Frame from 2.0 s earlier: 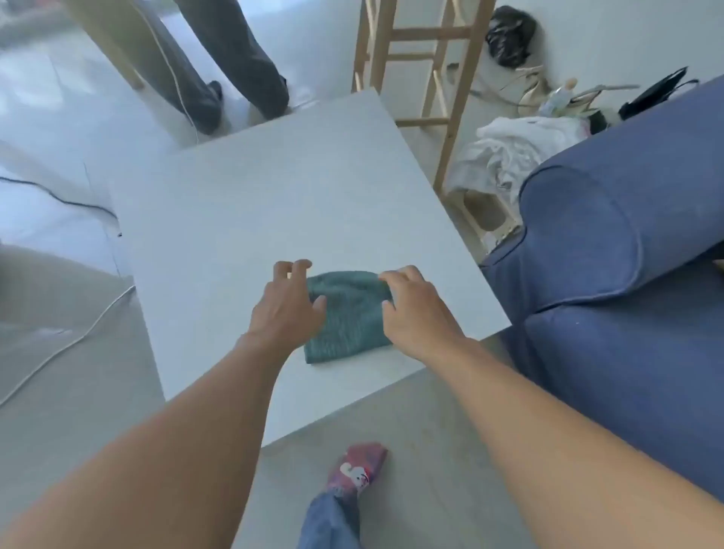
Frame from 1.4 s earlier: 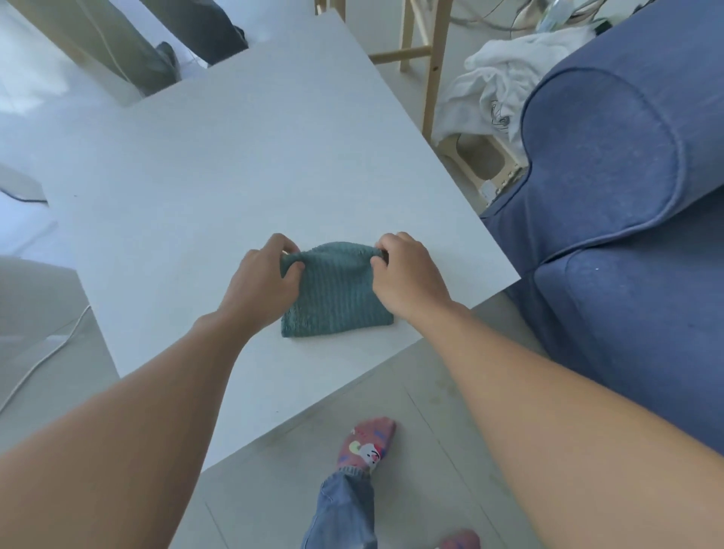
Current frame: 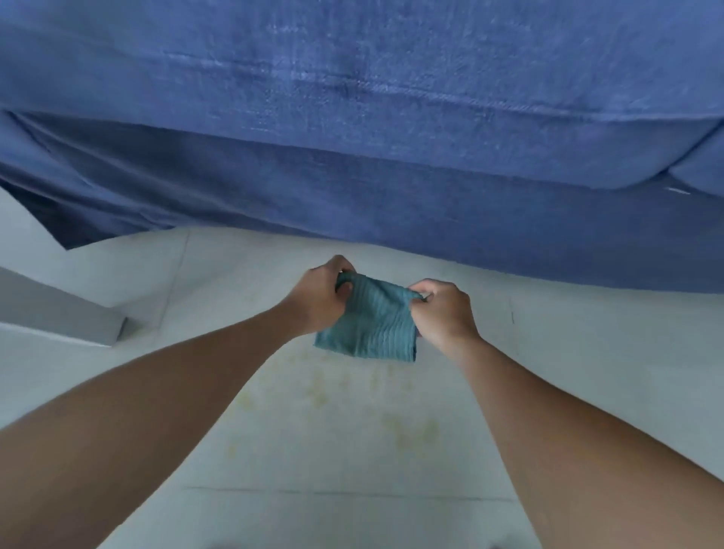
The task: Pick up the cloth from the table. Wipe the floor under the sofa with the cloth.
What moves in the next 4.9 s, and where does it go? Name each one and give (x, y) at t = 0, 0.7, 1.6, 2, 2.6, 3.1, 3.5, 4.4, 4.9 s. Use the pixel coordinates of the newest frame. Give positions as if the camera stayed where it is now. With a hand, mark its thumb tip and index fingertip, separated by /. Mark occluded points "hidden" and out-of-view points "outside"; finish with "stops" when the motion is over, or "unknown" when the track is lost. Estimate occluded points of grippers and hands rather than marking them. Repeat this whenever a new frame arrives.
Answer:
folded teal cloth: (372, 320) (402, 320) (488, 317) (452, 286) (429, 373) (424, 366) (415, 357) (388, 370) (387, 328)
left hand: (344, 280)/(350, 278) (370, 292)/(377, 286) (288, 350)/(339, 279) (288, 350)/(339, 281) (287, 350)/(340, 281) (288, 351)/(336, 283) (285, 357)/(311, 283) (261, 355)/(306, 289) (245, 354)/(292, 282)
right hand: (421, 303)/(404, 296) (449, 309)/(438, 297) (464, 313)/(491, 294) (430, 278)/(443, 252) (400, 378)/(424, 347) (397, 369)/(430, 345) (389, 363)/(420, 338) (359, 375)/(390, 349) (363, 334)/(388, 304)

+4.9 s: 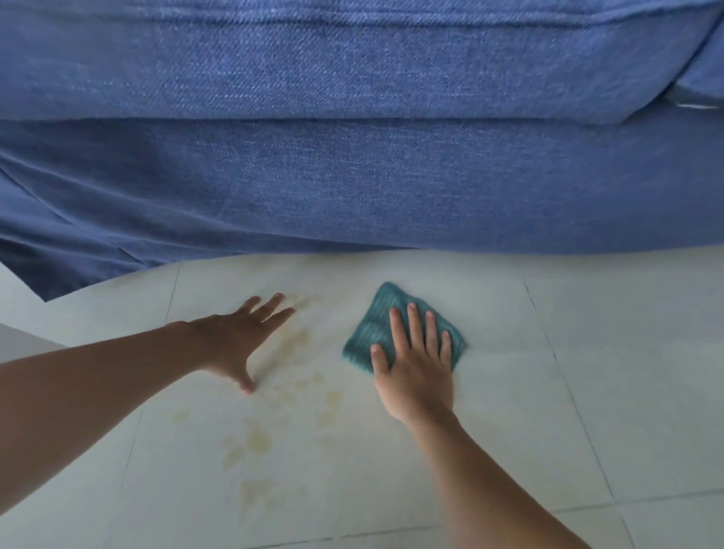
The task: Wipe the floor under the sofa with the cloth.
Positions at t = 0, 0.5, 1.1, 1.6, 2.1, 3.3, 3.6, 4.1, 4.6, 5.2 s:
folded teal cloth: (404, 336) (516, 369) (495, 357) (428, 314) (304, 295) (326, 297) (260, 318) (214, 368) (202, 410) (197, 455)
left hand: (250, 390)/(292, 302) (249, 394)/(292, 304) (253, 391)/(294, 306) (244, 396)/(264, 313) (190, 443)/(230, 349) (146, 481)/(170, 357) (133, 485)/(138, 370) (132, 486)/(135, 373) (128, 495)/(136, 371) (107, 493)/(151, 374)
right hand: (379, 345)/(399, 310) (487, 358)/(527, 345) (465, 351)/(503, 329) (400, 316)/(426, 287) (281, 309)/(275, 272) (304, 310)/(301, 274) (234, 336)/(224, 296) (188, 391)/(175, 344) (173, 440)/(158, 387) (165, 493)/(144, 434)

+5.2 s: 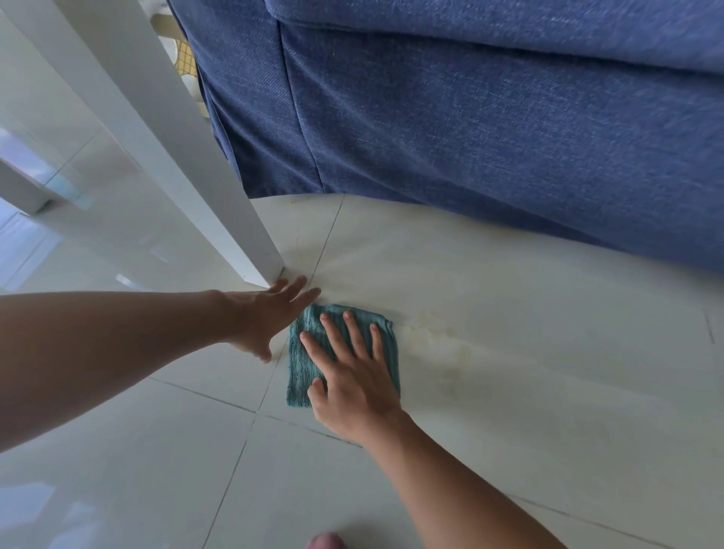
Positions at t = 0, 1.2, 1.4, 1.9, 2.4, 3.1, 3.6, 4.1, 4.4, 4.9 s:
folded teal cloth: (343, 358) (404, 433) (480, 429) (633, 380) (538, 316) (477, 322) (471, 348) (438, 330) (416, 380) (603, 384)
left hand: (269, 361)/(315, 280) (346, 324)/(388, 269) (349, 339)/(404, 272) (337, 347)/(393, 272) (335, 349)/(384, 268) stops
right hand: (316, 377)/(306, 326) (386, 464)/(368, 400) (457, 460)/(443, 396) (600, 378)/(621, 338) (510, 324)/(519, 282) (451, 334)/(457, 289) (438, 353)/(461, 310) (412, 343)/(420, 296) (384, 397)/(396, 344) (565, 381)/(598, 359)

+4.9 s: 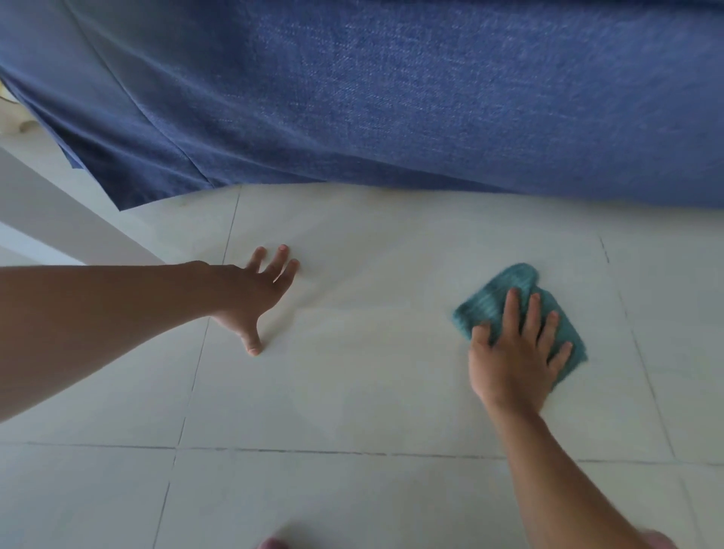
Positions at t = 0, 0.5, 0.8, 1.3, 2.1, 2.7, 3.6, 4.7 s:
folded teal cloth: (520, 326) (434, 316) (500, 387) (494, 288) (359, 374) (237, 421) (256, 388) (521, 311)
left hand: (254, 355)/(294, 262) (255, 346)/(296, 258) (258, 345)/(296, 257) (256, 351)/(301, 255) (243, 345)/(301, 255) (262, 314)/(297, 254) (254, 312)/(296, 256) (279, 304)/(303, 249)
right hand: (486, 332)/(515, 303) (403, 333)/(420, 290) (452, 381)/(494, 358) (460, 291)/(490, 261) (317, 394)/(338, 342) (212, 459)/(190, 407) (230, 424)/(215, 369) (484, 303)/(515, 275)

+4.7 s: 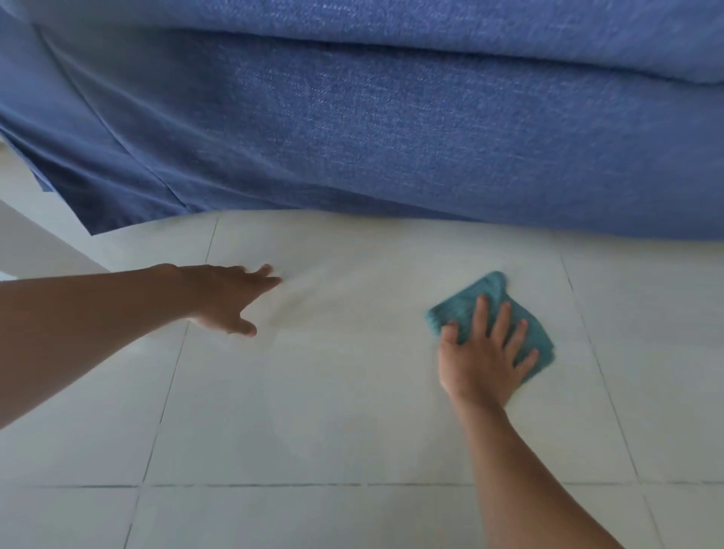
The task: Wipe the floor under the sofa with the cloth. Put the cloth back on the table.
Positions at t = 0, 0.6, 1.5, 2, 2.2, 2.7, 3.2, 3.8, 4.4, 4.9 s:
folded teal cloth: (491, 333) (375, 266) (250, 303) (353, 299) (371, 305) (372, 315) (398, 255) (372, 231) outside hidden
left hand: (254, 328)/(280, 272) (219, 358)/(218, 289) (189, 364)/(191, 300) (299, 298)/(330, 261) (353, 280)/(375, 256) (361, 274)/(373, 269) (384, 217)/(399, 217) (351, 220)/(362, 181) outside unknown
right hand: (455, 326)/(485, 299) (344, 273)/(360, 241) (222, 323)/(216, 278) (325, 315)/(332, 273) (373, 303)/(378, 271) (410, 295)/(397, 271) (434, 254)/(431, 244) (416, 230)/(401, 199) outside unknown

